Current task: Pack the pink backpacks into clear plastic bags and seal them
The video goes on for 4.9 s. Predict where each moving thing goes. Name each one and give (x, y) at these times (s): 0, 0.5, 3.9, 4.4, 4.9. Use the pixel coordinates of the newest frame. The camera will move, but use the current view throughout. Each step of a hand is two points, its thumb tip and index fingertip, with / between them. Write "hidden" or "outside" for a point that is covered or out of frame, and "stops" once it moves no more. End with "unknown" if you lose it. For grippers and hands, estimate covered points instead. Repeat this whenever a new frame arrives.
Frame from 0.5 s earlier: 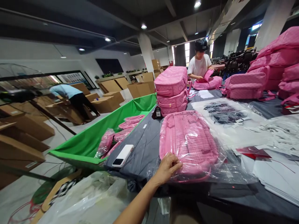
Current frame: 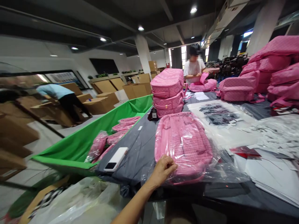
pink backpack in clear plastic bag: (183, 146) (173, 145) (188, 143) (189, 141) (192, 142)
left hand: (175, 165)/(171, 171) (177, 165)/(170, 171) (162, 161)/(164, 161) stops

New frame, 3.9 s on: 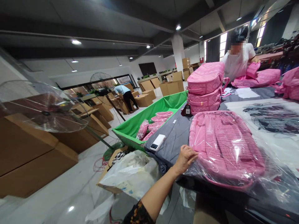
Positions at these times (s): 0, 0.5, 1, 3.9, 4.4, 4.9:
pink backpack in clear plastic bag: (224, 146) (228, 145) (231, 147) (145, 131) stops
pink camouflage backpack: (206, 77) (206, 77) (206, 77) hidden hidden (226, 162)
left hand: (199, 156)/(200, 156) (199, 156)/(200, 155) (199, 155)/(200, 156) (192, 153)/(191, 144) (188, 143)/(194, 138) (189, 162)/(185, 155)

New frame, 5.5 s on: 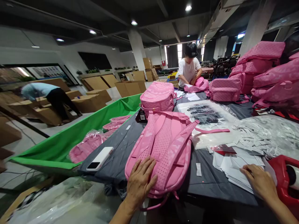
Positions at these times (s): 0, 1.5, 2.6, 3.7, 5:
pink camouflage backpack: (161, 149) (151, 149) stops
small translucent wrapping paper: (243, 171) hidden (178, 182) (174, 189) (174, 188)
left hand: (154, 173)/(157, 160) (175, 188)/(176, 187) (163, 201)/(159, 197) (159, 191)/(163, 193) (161, 189)/(166, 194)
right hand: (240, 167)/(242, 170) (197, 200)/(202, 204) (168, 189)/(174, 182) (169, 201)/(163, 195) (166, 189)/(167, 189)

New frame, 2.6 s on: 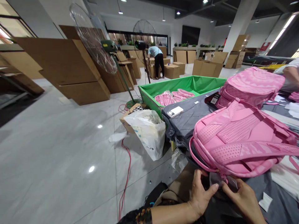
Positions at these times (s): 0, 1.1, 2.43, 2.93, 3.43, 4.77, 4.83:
small translucent wrapping paper: (222, 183) (216, 184) (217, 182) (218, 181) (221, 184) (214, 184) (214, 185)
left hand: (217, 184)/(209, 176) (216, 174)/(215, 177) (220, 175)/(220, 182) (218, 186)/(221, 180) (227, 184)/(230, 181) (227, 187)/(218, 180) (228, 188)/(219, 180)
right hand: (221, 180)/(224, 181) (223, 191)/(216, 180) (222, 179)/(221, 179) (224, 181)/(223, 181) (227, 180)/(224, 180) unknown

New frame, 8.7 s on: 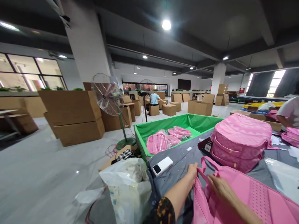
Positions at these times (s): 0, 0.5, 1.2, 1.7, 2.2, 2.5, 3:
pink camouflage backpack: (248, 202) outside outside outside outside outside outside
right hand: (207, 177)/(205, 181) (218, 170)/(220, 173) outside unknown

